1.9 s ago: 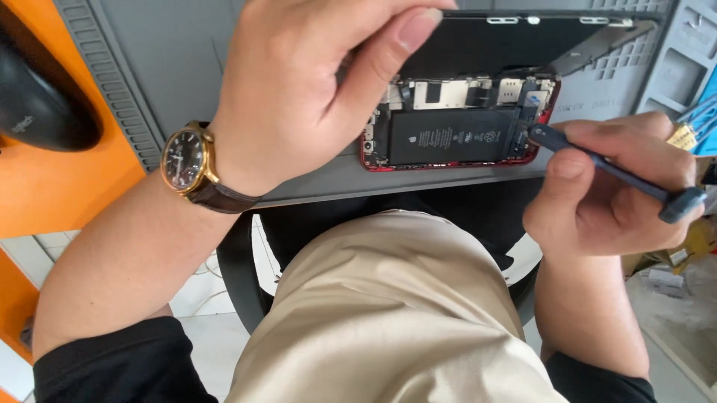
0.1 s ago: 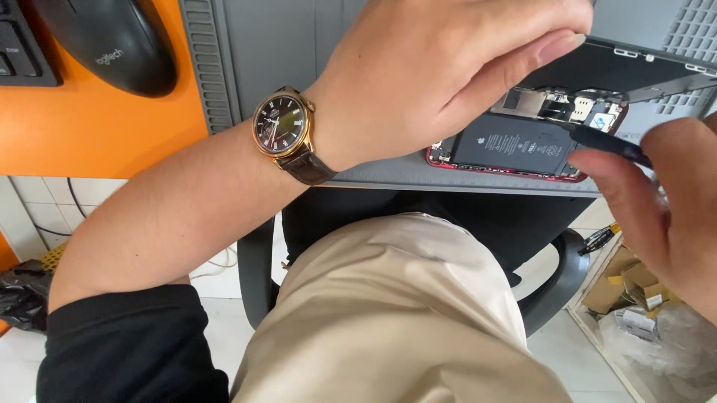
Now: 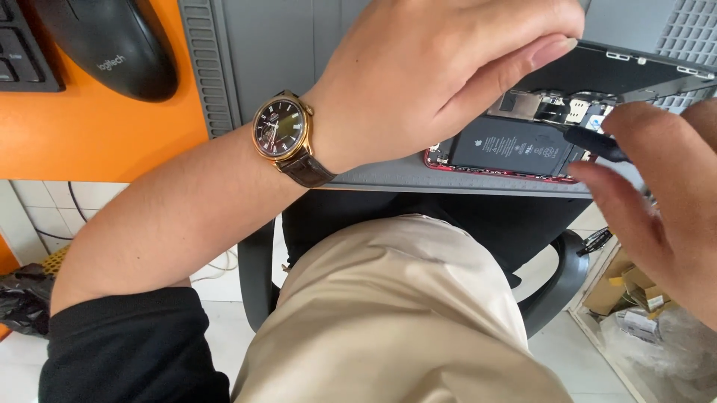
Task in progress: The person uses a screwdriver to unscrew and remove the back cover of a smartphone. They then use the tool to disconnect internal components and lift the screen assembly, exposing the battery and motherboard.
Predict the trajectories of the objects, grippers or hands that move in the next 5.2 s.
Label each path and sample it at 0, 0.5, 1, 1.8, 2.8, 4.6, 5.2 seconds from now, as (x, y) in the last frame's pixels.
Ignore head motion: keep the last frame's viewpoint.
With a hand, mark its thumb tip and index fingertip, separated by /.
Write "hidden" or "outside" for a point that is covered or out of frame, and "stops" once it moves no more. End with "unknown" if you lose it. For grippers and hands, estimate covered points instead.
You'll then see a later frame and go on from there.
red smartphone with loose black screen: (527, 119) (542, 116) (596, 103) (586, 107) (581, 106) (582, 176) (638, 133)
dark blue precision screwdriver: (611, 148) (710, 240) outside outside outside hidden outside
left hand: (555, 39)/(549, 52) (547, 40)/(558, 41) (564, 24)/(579, 30) (546, 20)/(557, 29) (543, 18)/(549, 29) (580, 94)/(593, 73) (610, 42)/(614, 45)
right hand: (585, 176)/(632, 137) (688, 245)/(698, 240) outside outside outside unknown

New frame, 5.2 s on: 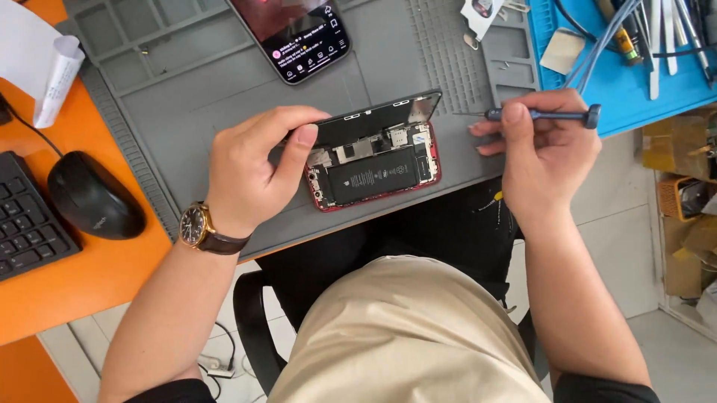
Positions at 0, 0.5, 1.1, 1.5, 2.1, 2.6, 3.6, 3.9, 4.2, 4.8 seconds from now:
red smartphone with loose black screen: (372, 154) (364, 158) (365, 158) (363, 159) (353, 159) (346, 148) (363, 145) (362, 146) (357, 149) (355, 157)
dark blue precision screwdriver: (536, 114) (520, 109) (522, 108) (519, 109) (531, 143) (470, 158) (451, 146) (445, 148) hidden hidden
left hand: (305, 124)/(323, 120) (301, 133)/(318, 128) (299, 132)/(317, 128) (299, 132)/(317, 128) (302, 135)/(319, 128) (302, 129)/(320, 120) (283, 121)/(302, 121) (283, 121)/(301, 121) (283, 121)/(298, 120) (286, 124)/(295, 120)
right hand: (513, 99)/(515, 110) (493, 95)/(497, 106) (495, 93)/(503, 104) (489, 93)/(499, 106) (499, 133)/(514, 128) (437, 155)/(457, 152) (411, 134)/(420, 134) (401, 137)/(411, 136) (420, 134)/(399, 119) (439, 124)/(432, 141)

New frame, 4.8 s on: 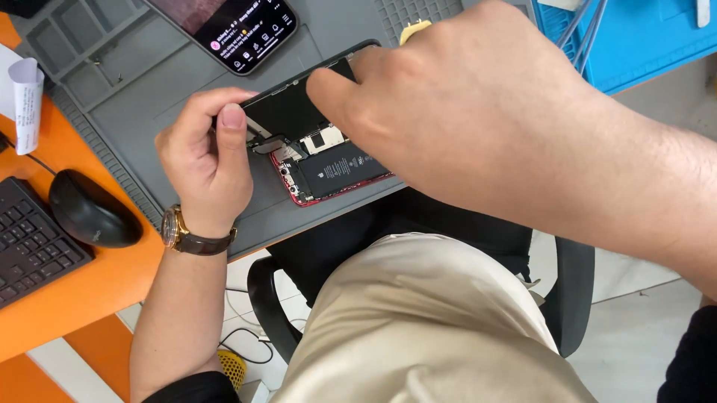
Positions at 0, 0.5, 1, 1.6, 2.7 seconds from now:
red smartphone with loose black screen: (323, 137) (321, 139) (320, 137) (289, 132) (332, 145)
left hand: (231, 110)/(249, 102) (231, 111)/(250, 103) (234, 111)/(255, 102) (220, 88)/(227, 71) (320, 185)/(316, 136)
right hand: (405, 90)/(396, 113) (387, 109)/(392, 116) (372, 119)/(389, 108) (373, 95)/(363, 103) outside

